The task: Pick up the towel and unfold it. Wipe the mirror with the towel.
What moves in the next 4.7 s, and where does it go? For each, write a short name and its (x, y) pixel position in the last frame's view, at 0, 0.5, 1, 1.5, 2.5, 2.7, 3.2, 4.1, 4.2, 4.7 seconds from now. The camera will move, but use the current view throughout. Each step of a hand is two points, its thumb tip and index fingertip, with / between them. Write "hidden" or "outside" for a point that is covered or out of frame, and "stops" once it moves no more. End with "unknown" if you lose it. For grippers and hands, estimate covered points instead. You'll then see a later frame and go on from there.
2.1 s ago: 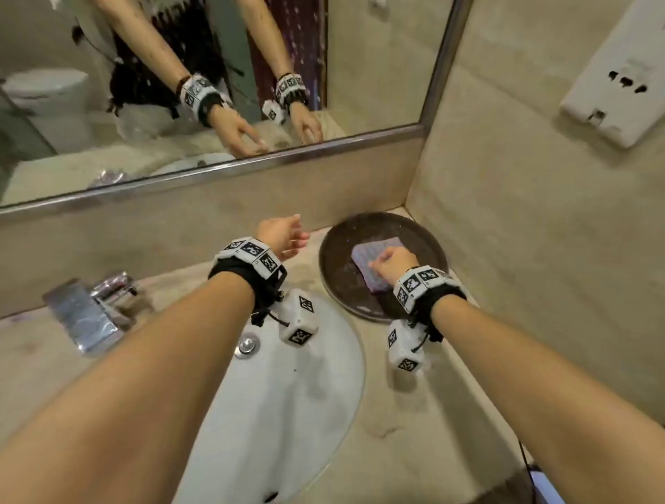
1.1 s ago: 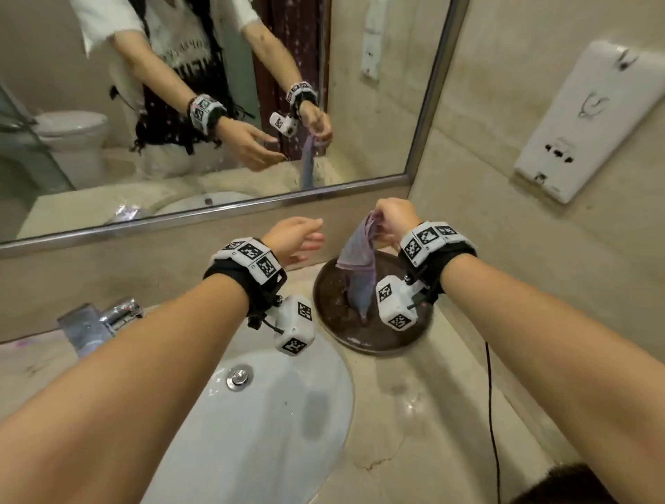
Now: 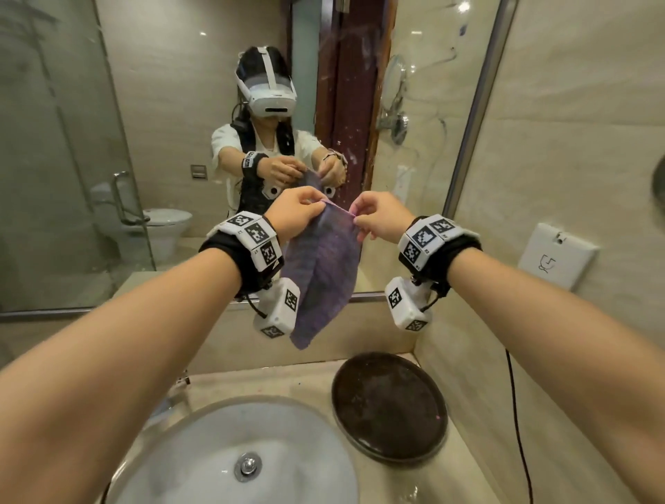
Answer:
purple towel: (323, 268) (326, 269) (353, 208) (384, 83) outside (387, 6) (394, 29) (404, 62) (378, 35) (351, 74)
left hand: (323, 202)/(330, 203) (323, 179)/(336, 183) (323, 110)/(327, 112) outside outside (328, 1)/outside (316, 35)/outside (312, 58)/(310, 28) (314, 59)/(310, 31) (296, 95)/(298, 67)
right hand: (359, 222)/(352, 218) (348, 208)/(342, 240) (374, 145)/(381, 144) outside outside outside (387, 8)/outside (392, 61)/(427, 13) (365, 33)/outside (341, 77)/(341, 25)

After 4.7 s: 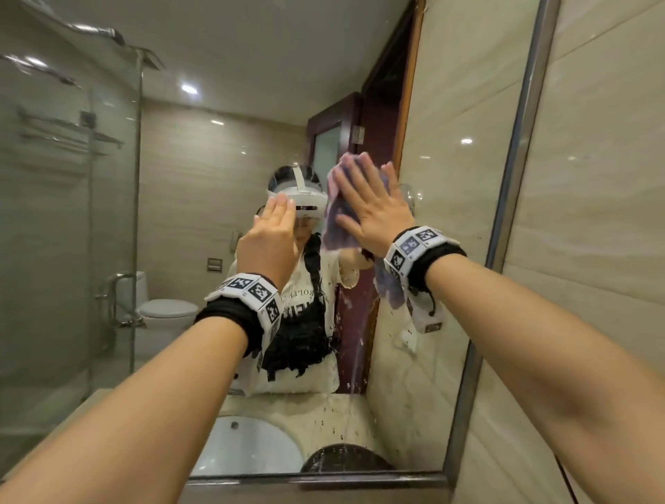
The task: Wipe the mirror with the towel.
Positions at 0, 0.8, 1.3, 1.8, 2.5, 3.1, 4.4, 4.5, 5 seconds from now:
purple towel: (348, 213) (357, 187) (400, 225) (371, 234) (432, 261) (440, 258) (359, 241) (350, 236) (358, 273)
left hand: (284, 233)/(289, 206) (282, 240)/(290, 211) (284, 233)/(288, 204) (288, 239)/(288, 206) (289, 245)/(289, 211) (288, 248)/(288, 212) (277, 293)/(285, 264) (277, 295)/(285, 265) (275, 299)/(286, 269)
right hand: (337, 216)/(337, 169) (348, 165)/(370, 122) (403, 197)/(442, 168) (360, 240)/(371, 192) (430, 231)/(476, 208) (432, 237)/(476, 204) (337, 229)/(373, 186) (329, 228)/(358, 184) (340, 272)/(349, 222)

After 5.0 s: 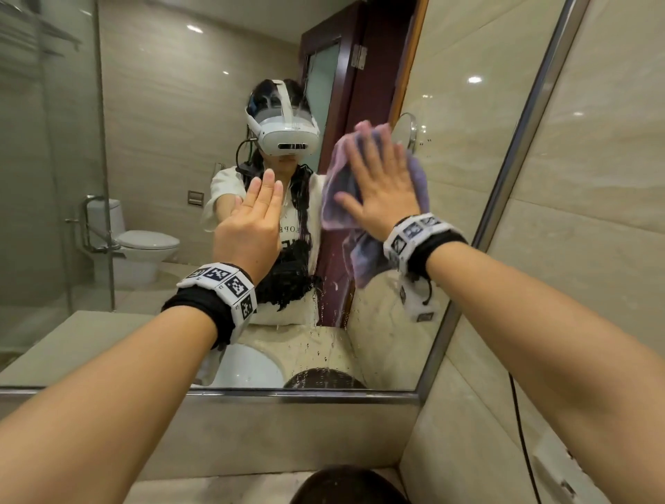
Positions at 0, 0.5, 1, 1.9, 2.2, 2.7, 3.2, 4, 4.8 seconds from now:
purple towel: (355, 197) (375, 234) (409, 202) (329, 244) (354, 276) (400, 307) (347, 255) (301, 294) (360, 332)
left hand: (263, 220)/(276, 186) (264, 220)/(275, 187) (269, 218)/(277, 186) (267, 223)/(275, 194) (266, 274)/(279, 245) (268, 326)/(280, 287) (238, 317)/(247, 269) (204, 348)/(204, 300) (269, 357)/(273, 308)
right hand: (335, 195)/(350, 137) (370, 198)/(417, 174) (421, 155)/(475, 141) (308, 247)/(324, 199) (334, 273)/(331, 232) (393, 298)/(437, 274) (315, 256)/(351, 219) (274, 289)/(267, 255) (366, 320)/(389, 288)

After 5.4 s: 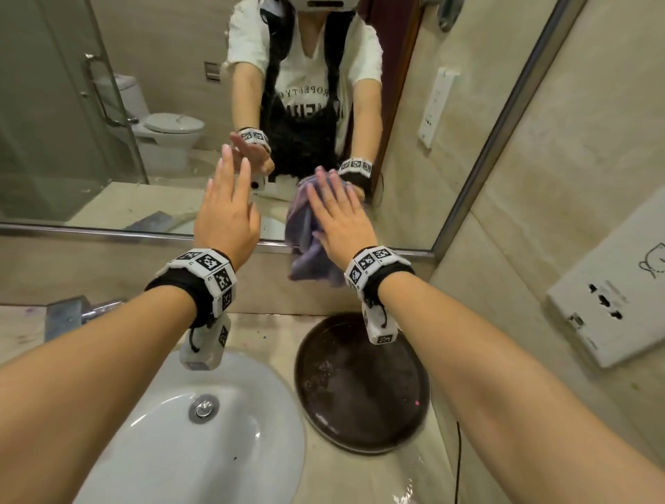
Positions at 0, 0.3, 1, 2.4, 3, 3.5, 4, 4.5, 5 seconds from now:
purple towel: (309, 231) (381, 237) (314, 257) (407, 249) (450, 157) (437, 201) (391, 158) (435, 151) (389, 226)
left hand: (250, 204)/(243, 161) (285, 219)/(283, 180) (269, 225)/(260, 198) (299, 239)/(293, 212) (319, 226)/(314, 197) (308, 230)/(303, 202) (321, 218)/(315, 189) (322, 209)/(315, 181) (299, 227)/(295, 202)
right hand: (314, 231)/(312, 182) (398, 230)/(442, 209) (334, 260)/(358, 225) (395, 246)/(430, 251) (429, 163)/(464, 146) (413, 200)/(454, 185) (372, 134)/(410, 82) (444, 98)/(513, 87) (367, 234)/(411, 208)

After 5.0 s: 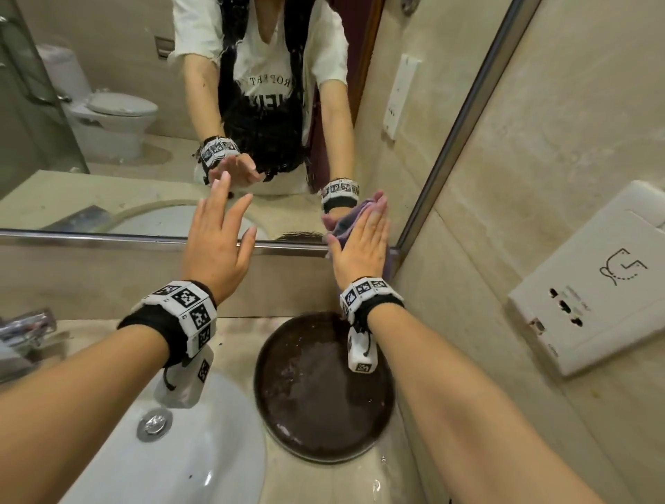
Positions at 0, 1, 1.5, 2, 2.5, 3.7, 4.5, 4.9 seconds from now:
purple towel: (353, 223) (276, 207) (367, 225) (387, 244) (328, 293) (108, 266) (61, 218) outside
left hand: (252, 226)/(247, 198) (199, 192)/(192, 163) (263, 219)/(260, 191) (249, 237)/(245, 217) (188, 260)/(183, 238) outside outside outside
right hand: (330, 232)/(376, 205) (246, 151)/(254, 102) (366, 193)/(422, 185) (360, 251)/(397, 246) (282, 269)/(293, 243) (95, 245)/(55, 212) (39, 201)/(15, 160) outside

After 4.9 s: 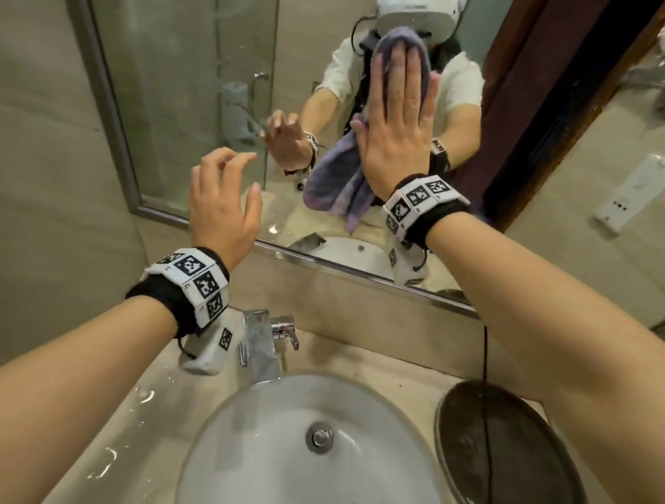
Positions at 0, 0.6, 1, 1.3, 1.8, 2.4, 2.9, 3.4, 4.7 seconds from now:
purple towel: (359, 156) (302, 178) outside outside outside outside outside outside outside
left hand: (252, 185)/(247, 155) (93, 110)/(79, 73) outside unknown
right hand: (361, 113)/(381, 58) (305, 159)/(302, 120) outside outside outside outside outside outside outside

